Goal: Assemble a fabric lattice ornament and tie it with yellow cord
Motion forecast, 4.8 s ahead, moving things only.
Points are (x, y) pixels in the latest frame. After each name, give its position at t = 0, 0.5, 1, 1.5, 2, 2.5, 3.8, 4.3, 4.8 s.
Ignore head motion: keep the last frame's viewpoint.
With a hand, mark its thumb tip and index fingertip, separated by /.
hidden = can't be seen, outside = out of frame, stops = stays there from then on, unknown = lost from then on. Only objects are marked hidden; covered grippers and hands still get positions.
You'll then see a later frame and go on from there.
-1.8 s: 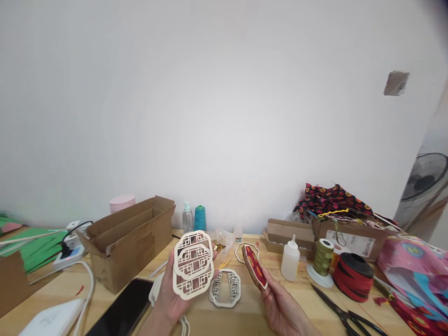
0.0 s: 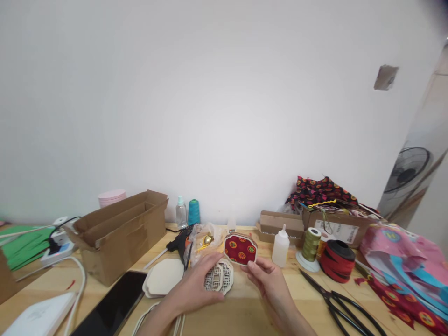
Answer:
red fabric lattice ornament: (240, 249) (228, 264) (219, 259) (217, 258) (215, 256) (191, 240) (200, 236) (203, 239) (207, 243)
left hand: (219, 295)/(223, 253) (211, 261)/(226, 242) (220, 277)/(208, 229) (221, 277)/(208, 231) (220, 273)/(209, 232) (176, 239)/(199, 235) (186, 238)/(196, 224) unknown
right hand: (247, 261)/(246, 256) (245, 275)/(239, 266) (247, 273)/(240, 256) (246, 271)/(240, 256) (246, 271)/(240, 255) (247, 270)/(240, 256) (247, 266)/(240, 258) (249, 266)/(241, 258) (260, 262)/(252, 255)

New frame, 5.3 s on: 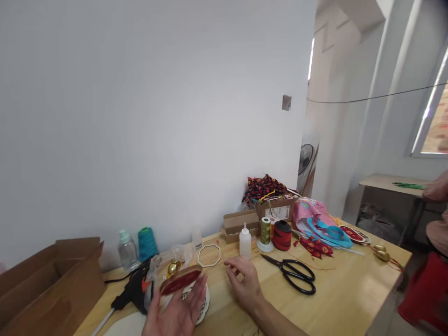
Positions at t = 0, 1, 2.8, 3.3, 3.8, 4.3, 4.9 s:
red fabric lattice ornament: (181, 281) (211, 285) (209, 284) (230, 251) (224, 255) (224, 262) (223, 262)
left hand: (162, 285)/(193, 272) (200, 293)/(196, 278) (177, 282)/(214, 276) (215, 264)/(217, 255) unknown
right hand: (229, 269)/(223, 265) (223, 271)/(218, 283) (211, 314)/(230, 257) (228, 269)/(249, 239) (238, 261)/(247, 241) (237, 258)/(241, 242) (237, 259)/(240, 244)

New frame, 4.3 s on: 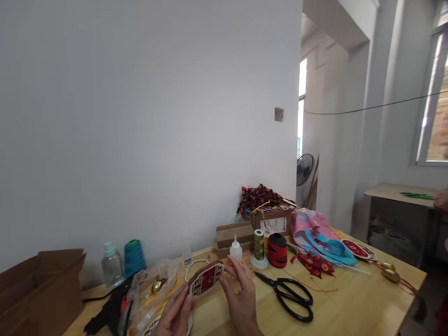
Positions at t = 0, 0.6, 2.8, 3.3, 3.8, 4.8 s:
red fabric lattice ornament: (206, 278) (206, 279) (198, 299) (197, 302) (193, 305) (195, 305)
left hand: (191, 295)/(187, 287) (193, 294)/(192, 286) (196, 293)/(194, 287) (193, 304)/(192, 303) (189, 307)/(188, 296) (189, 311)/(191, 308)
right hand: (222, 274)/(227, 256) (222, 276)/(226, 258) (207, 295)/(207, 290) (211, 301)/(210, 300) (207, 304)/(206, 305) (209, 301)/(205, 296)

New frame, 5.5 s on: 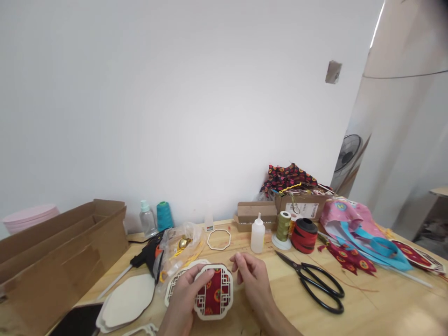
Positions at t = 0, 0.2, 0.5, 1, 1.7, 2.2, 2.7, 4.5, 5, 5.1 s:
red fabric lattice ornament: (214, 291) (215, 292) (216, 291) (218, 278) (207, 237) (213, 245) (210, 249) (209, 252) (208, 246) (208, 246)
stack of wooden outline frames: (142, 331) (142, 331) (142, 331) (142, 331) (142, 331) outside (107, 315) (121, 304) stops
left hand: (216, 268)/(215, 267) (217, 269)/(217, 266) (219, 268)/(219, 265) (197, 255)/(200, 267) outside/(137, 318) outside/(125, 309) (75, 317)/(126, 269) unknown
right hand: (235, 254)/(228, 266) (227, 264)/(224, 271) (224, 263)/(222, 272) (230, 251)/(227, 260) (222, 250)/(220, 243) (227, 257)/(226, 248) (224, 261)/(222, 254) (226, 250)/(226, 249) stops

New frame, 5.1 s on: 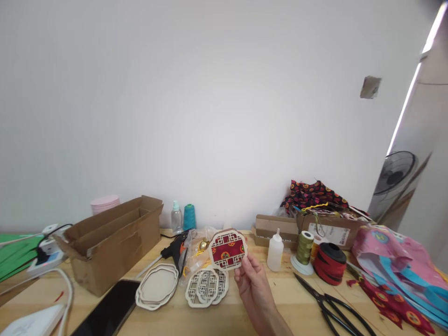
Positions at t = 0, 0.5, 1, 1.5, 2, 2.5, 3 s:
red fabric lattice ornament: (228, 249) (227, 250) (228, 249) (230, 273) (230, 278) (227, 272) (229, 263)

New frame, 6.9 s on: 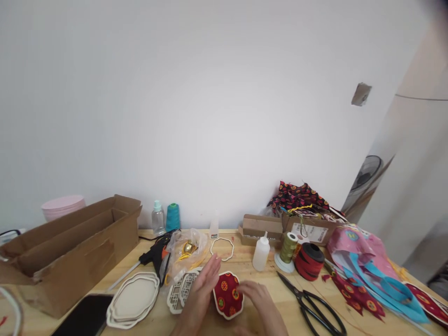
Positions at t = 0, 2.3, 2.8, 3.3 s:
black spool of red cord: (309, 261) (309, 256) (324, 258) (319, 267)

